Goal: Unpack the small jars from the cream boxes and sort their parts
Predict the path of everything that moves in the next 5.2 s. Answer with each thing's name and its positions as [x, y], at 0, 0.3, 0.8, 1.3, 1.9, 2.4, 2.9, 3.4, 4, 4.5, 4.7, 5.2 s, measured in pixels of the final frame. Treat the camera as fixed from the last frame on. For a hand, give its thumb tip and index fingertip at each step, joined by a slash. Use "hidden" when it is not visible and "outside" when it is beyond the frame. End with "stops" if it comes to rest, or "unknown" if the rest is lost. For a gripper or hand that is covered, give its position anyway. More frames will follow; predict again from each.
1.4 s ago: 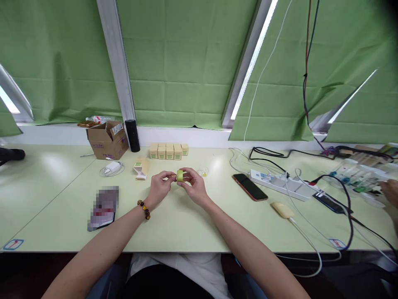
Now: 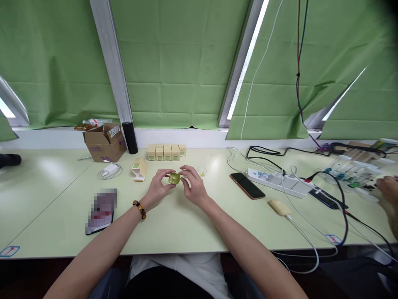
green jar shell: [175, 178] [174, 179] [176, 180] [163, 169] [164, 168] [165, 169] [160, 165] [157, 164] [164, 173] stops
left hand: [174, 184]/[175, 172] [174, 183]/[176, 173] [177, 185]/[181, 175] [164, 173]/[162, 163] [164, 173]/[162, 162] [167, 173]/[163, 163] [156, 165]/[161, 165] [153, 164]/[159, 167] [164, 176]/[161, 183] [167, 177]/[162, 183] [166, 176]/[163, 180] [173, 188]/[171, 191]
right hand: [183, 179]/[176, 173] [179, 180]/[174, 178] [181, 179]/[176, 181] [184, 174]/[179, 176] [180, 174]/[177, 176] [183, 184]/[180, 186] [181, 192]/[176, 191] stops

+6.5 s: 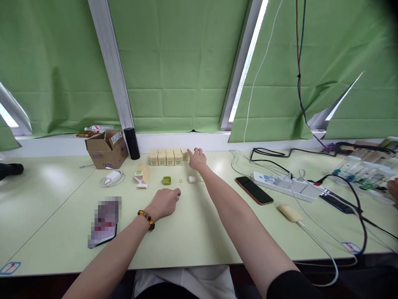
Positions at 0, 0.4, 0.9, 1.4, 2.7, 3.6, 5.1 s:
small cream box with green label: [185, 154] [185, 155] [184, 156] [185, 155] [182, 192] [182, 189] [181, 197]
left hand: [176, 197]/[179, 197] [176, 198]/[179, 197] [177, 198]/[179, 197] [176, 198]/[180, 196] [180, 194]/[179, 178] [184, 192]/[180, 177] [180, 194]/[182, 179]
right hand: [192, 161]/[189, 150] [189, 161]/[187, 152] [189, 163]/[184, 155] [189, 164]/[185, 161] [185, 197]/[188, 182] [185, 195]/[184, 184] [186, 192]/[182, 188]

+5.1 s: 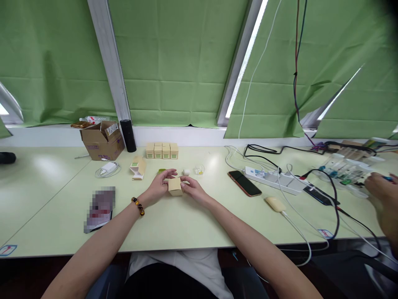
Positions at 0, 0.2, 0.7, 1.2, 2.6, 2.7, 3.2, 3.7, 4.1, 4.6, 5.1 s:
small cream box with green label: [175, 186] [177, 188] [181, 178] [182, 182] [180, 178] [180, 178] [178, 179] [173, 176] [165, 169] [167, 169] [172, 168]
small green jar with clear lid: hidden hidden hidden hidden [177, 179] [177, 178] [180, 178] [183, 177] [184, 179] [180, 189] [180, 189]
left hand: [174, 185]/[176, 171] [169, 184]/[174, 171] [181, 193]/[180, 170] [175, 188]/[183, 175] [180, 186]/[181, 170] [179, 185]/[180, 169] [177, 185]/[182, 170] [170, 181]/[181, 169] [165, 174]/[166, 159] [166, 168]/[162, 159] [163, 167]/[165, 162]
right hand: [180, 183]/[177, 180] [180, 184]/[178, 177] [180, 185]/[184, 171] [182, 188]/[181, 172] [198, 176]/[188, 172] [196, 179]/[184, 175] [184, 181]/[185, 183] [187, 175]/[188, 178] [187, 175]/[189, 178] [186, 174]/[184, 173] [177, 168]/[173, 166]

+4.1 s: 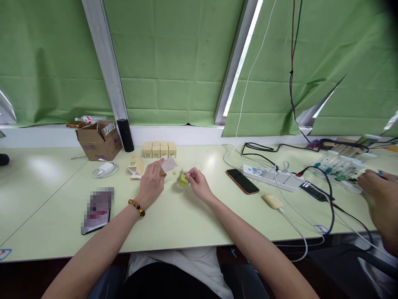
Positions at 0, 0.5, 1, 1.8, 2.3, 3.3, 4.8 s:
small cream box with green label: [163, 169] [165, 168] [170, 168] [172, 167] [174, 166] stops
small green jar with clear lid: [183, 179] [178, 190] stops
left hand: [163, 174]/[164, 159] [164, 168]/[160, 158] [161, 166]/[163, 162] [171, 176]/[168, 164] stops
right hand: [185, 174]/[188, 178] [184, 173]/[182, 172] [175, 168]/[171, 166] [175, 170]/[176, 165] [177, 168]/[176, 165] [177, 169]/[176, 166] [177, 168]/[175, 168]

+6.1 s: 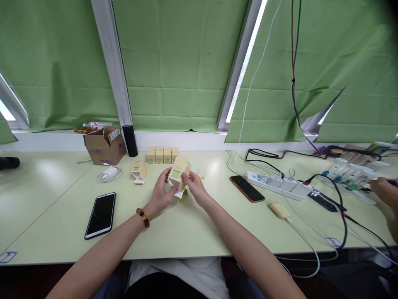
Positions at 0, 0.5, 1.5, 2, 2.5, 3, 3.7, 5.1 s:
small cream box with green label: [179, 174] [181, 178] [175, 184] [179, 187] [174, 170] [143, 154] [125, 172] [129, 172]
small green jar with clear lid: [184, 195] [184, 195] [184, 195] [184, 195] [184, 195] [184, 195] [184, 195] [184, 181]
left hand: [178, 184]/[174, 168] [172, 178]/[173, 173] [170, 179]/[168, 176] [167, 180]/[169, 183] [165, 173]/[165, 176] [134, 153]/[134, 158] [122, 167]/[118, 170] [170, 177]/[172, 176]
right hand: [182, 172]/[178, 173] [183, 172]/[183, 173] [184, 178]/[182, 176] [187, 179]/[186, 176] [180, 177]/[181, 178] [185, 172]/[182, 172] [185, 173]/[181, 173] [180, 188]/[180, 181]

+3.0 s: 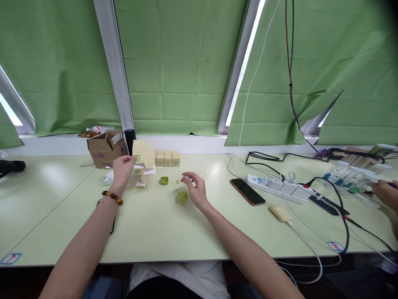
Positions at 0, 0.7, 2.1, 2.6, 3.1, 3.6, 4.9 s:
small cream box with green label: [144, 158] [127, 175] [130, 175] stops
small green jar with clear lid: [182, 198] [182, 198] [183, 183] [183, 182] [177, 183] [178, 186] [182, 183]
left hand: [136, 157]/[136, 161] [124, 171]/[120, 173] [171, 180]/[173, 179] [179, 187]/[184, 181] [176, 189]/[171, 180] [173, 192]/[171, 185] [175, 181]/[186, 187]
right hand: [186, 175]/[183, 175] [185, 176]/[182, 176] [181, 190]/[180, 184] [182, 188]/[179, 177] [181, 191]/[180, 177] [178, 195]/[178, 180] [179, 190]/[177, 182]

